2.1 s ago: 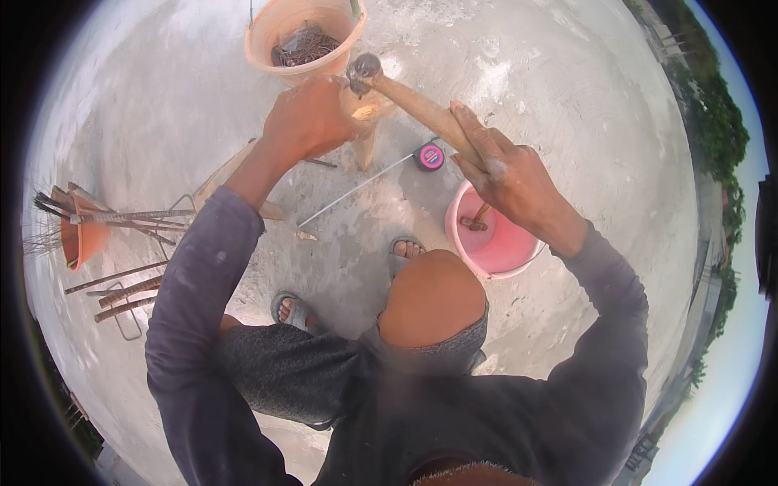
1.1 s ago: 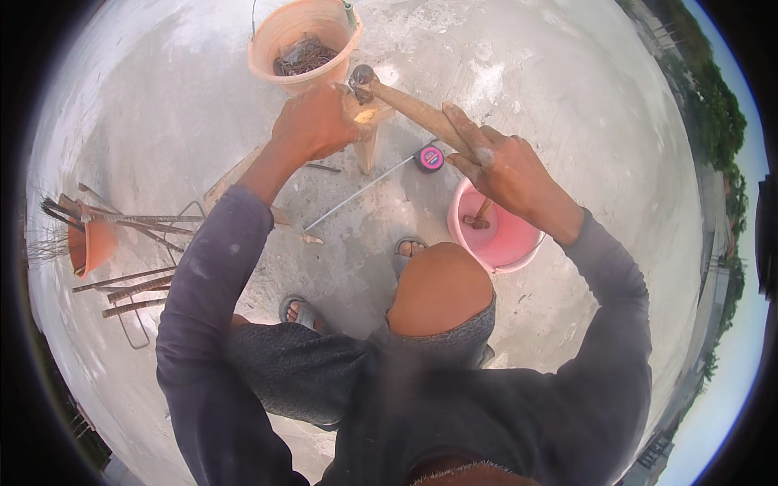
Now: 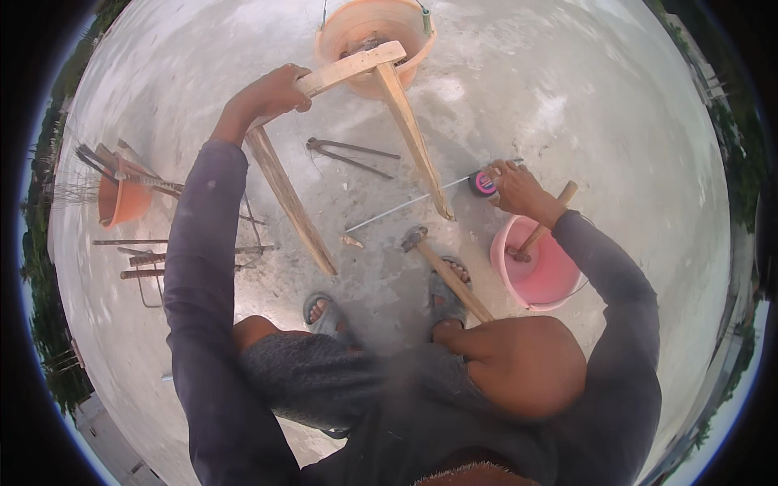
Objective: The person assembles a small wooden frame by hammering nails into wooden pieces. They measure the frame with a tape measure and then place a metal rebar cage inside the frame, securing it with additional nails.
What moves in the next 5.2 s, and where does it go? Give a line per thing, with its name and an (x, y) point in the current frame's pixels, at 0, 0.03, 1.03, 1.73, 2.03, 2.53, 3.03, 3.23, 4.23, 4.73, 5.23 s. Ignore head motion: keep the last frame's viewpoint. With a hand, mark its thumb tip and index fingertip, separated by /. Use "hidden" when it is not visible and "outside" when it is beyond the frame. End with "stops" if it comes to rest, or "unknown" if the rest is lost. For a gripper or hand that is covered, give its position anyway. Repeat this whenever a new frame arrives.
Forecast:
U-shaped wooden frame: (331, 77) (330, 81) (320, 149) (323, 156) (323, 154) (325, 153) (324, 154) (324, 154) (325, 157) (328, 159) (320, 139)
pink and black tape measure: (484, 183) (484, 182) (555, 139) (424, 115) (416, 115) (411, 110) (470, 132) (489, 150) (486, 159) stops
left hand: (299, 108)/(310, 84) (299, 112)/(310, 89) (306, 175)/(314, 152) (314, 150)/(320, 153) (319, 153)/(322, 156) (319, 155)/(320, 154) (282, 146)/(277, 141) (325, 238)/(295, 227) (320, 265)/(293, 244) (321, 268)/(295, 244) (313, 261)/(277, 237)
right hand: (486, 209)/(484, 175) (492, 203)/(488, 169) (562, 146)/(542, 132) (436, 125)/(417, 115) (429, 127)/(413, 115) (430, 124)/(416, 113) (478, 145)/(461, 127) (487, 155)/(477, 134) (390, 215)/(403, 173) (391, 217)/(407, 179) (389, 200)/(401, 168)

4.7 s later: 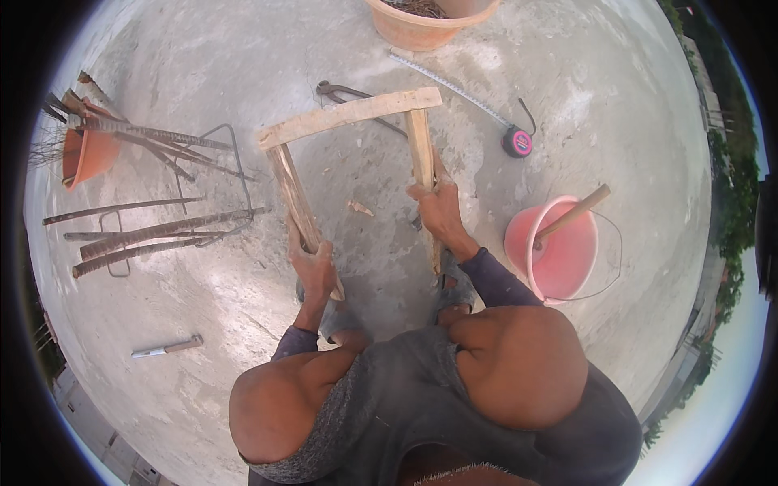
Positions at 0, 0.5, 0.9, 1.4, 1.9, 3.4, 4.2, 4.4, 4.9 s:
U-shaped wooden frame: (348, 113) (348, 87) outside outside outside (210, 111) (214, 119) stops
left hand: (323, 243)/(291, 212) (318, 236)/(273, 204) (232, 262)/(216, 235) (199, 292)/(177, 301) (177, 292)/(161, 290) (222, 249)/(204, 252) (231, 264)/(213, 269) (276, 264)/(260, 260) (301, 211)/(288, 215)
right hand: (412, 190)/(433, 149) (421, 173)/(434, 137) (427, 66)/(425, 43) outside (273, 10)/(296, 10) (238, 76)/(250, 56) (278, 106)/(291, 92) (280, 114)/(289, 100) (247, 86)/(250, 78)

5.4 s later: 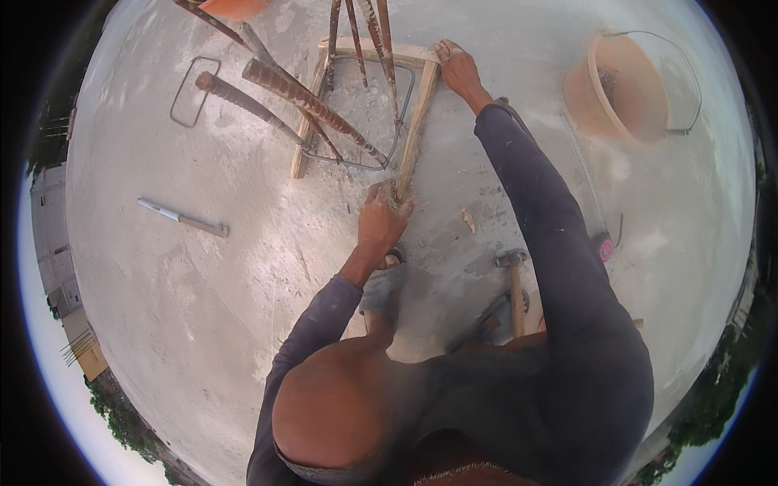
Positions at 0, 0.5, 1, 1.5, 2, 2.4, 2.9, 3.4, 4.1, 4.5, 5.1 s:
U-shaped wooden frame: (379, 51) (389, 52) (387, 51) (384, 50) (384, 52) (384, 53) (388, 53) (398, 52) (390, 54) (377, 52) (385, 51)
left hand: (402, 196)/(392, 187) (292, 109)/(295, 102) (321, 107)/(319, 104) (327, 103)/(322, 107) (324, 110)/(319, 116) (329, 108)/(324, 110) (324, 108)/(330, 107) (314, 97)/(318, 92) (314, 104)/(321, 106) (320, 101)/(328, 97) (320, 102)/(322, 104)
right hand: (435, 47)/(441, 40) (439, 112)/(454, 106) (432, 117)/(453, 112) (434, 116)/(448, 113) (434, 117)/(447, 115) (443, 122)/(452, 117) (431, 119)/(448, 115) (421, 113)/(436, 112) (424, 116)/(441, 113) stops

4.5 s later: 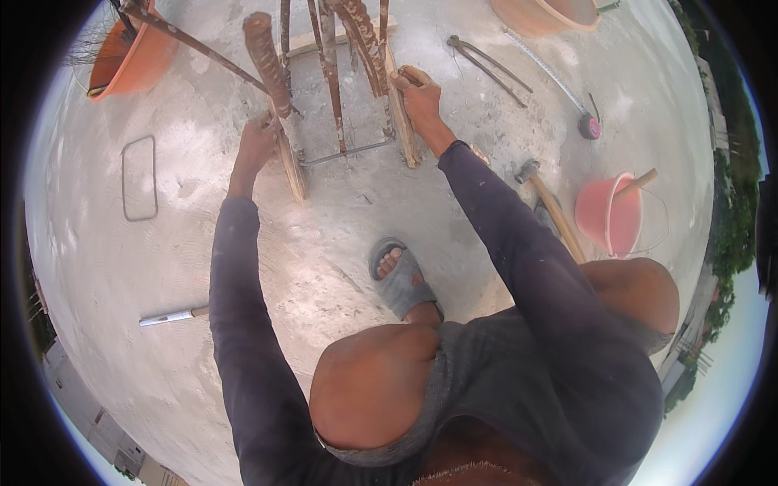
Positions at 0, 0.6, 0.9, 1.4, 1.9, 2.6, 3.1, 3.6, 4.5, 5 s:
left hand: (278, 117)/(282, 111) (278, 118)/(279, 121) (280, 115)/(281, 114) (269, 117)/(267, 110) (275, 119)/(275, 122) (290, 115)/(284, 122) (275, 115)/(268, 113) (171, 218)/(177, 214) outside outside
right hand: (391, 77)/(403, 70) (389, 81)/(401, 74) (389, 82)/(400, 75) (377, 81)/(389, 73) (386, 80)/(397, 73) (403, 85)/(408, 78) (421, 103)/(416, 85) (558, 179)/(558, 167) (532, 225)/(538, 210) (533, 231)/(540, 211)

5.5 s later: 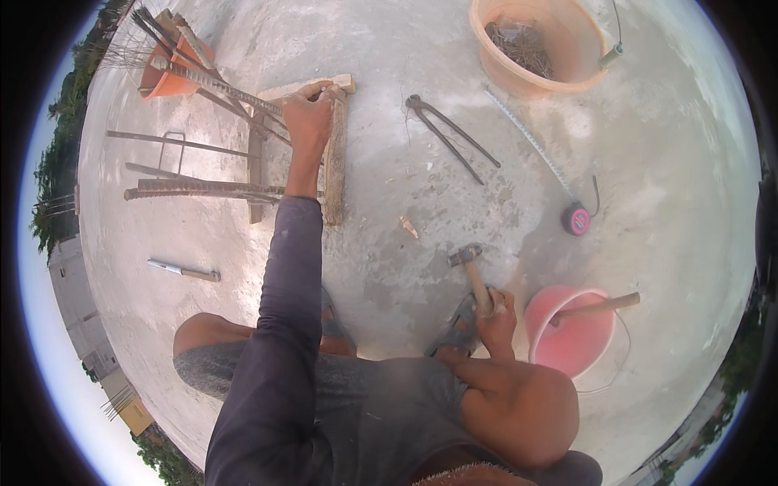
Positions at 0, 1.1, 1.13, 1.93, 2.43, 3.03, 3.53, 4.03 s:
wooden-handled ball-peen hammer: (484, 300) (467, 253) (466, 248) (395, 76) (356, 78) (353, 72) (355, 73) (402, 86)
small metal nail: (326, 91) (322, 68) (325, 69) (333, 74) (331, 76) (329, 78) stops
left hand: (333, 87)/(327, 87) (310, 53)/(310, 52) (312, 55)/(313, 55) (334, 70)/(327, 60) (335, 74)/(310, 64) stops
right hand: (476, 308)/(490, 288) (452, 266)/(455, 255) (450, 262)/(454, 251) (392, 100)/(409, 69) (363, 93)/(367, 60) (357, 88)/(362, 51) (360, 94)/(364, 61) (389, 101)/(410, 72)

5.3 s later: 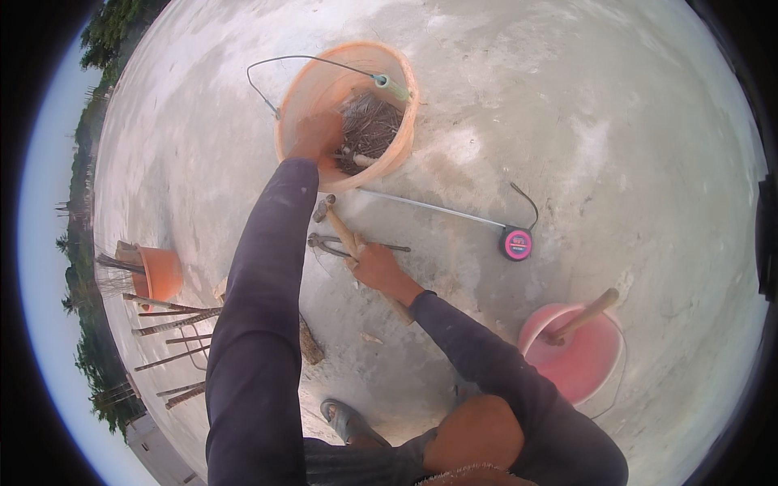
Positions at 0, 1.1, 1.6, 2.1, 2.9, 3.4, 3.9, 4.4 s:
wooden-handled ball-peen hammer: (359, 252) (372, 263) (363, 254) (366, 261) (359, 251) (364, 259) (360, 255) (365, 246)
left hand: (334, 125)/(334, 123) (384, 118)/(392, 114) (354, 99)/(356, 96) (381, 108)/(385, 108) (345, 108)/(346, 108) (385, 111)/(387, 112) (377, 112)/(378, 113) (310, 129)/(306, 129)

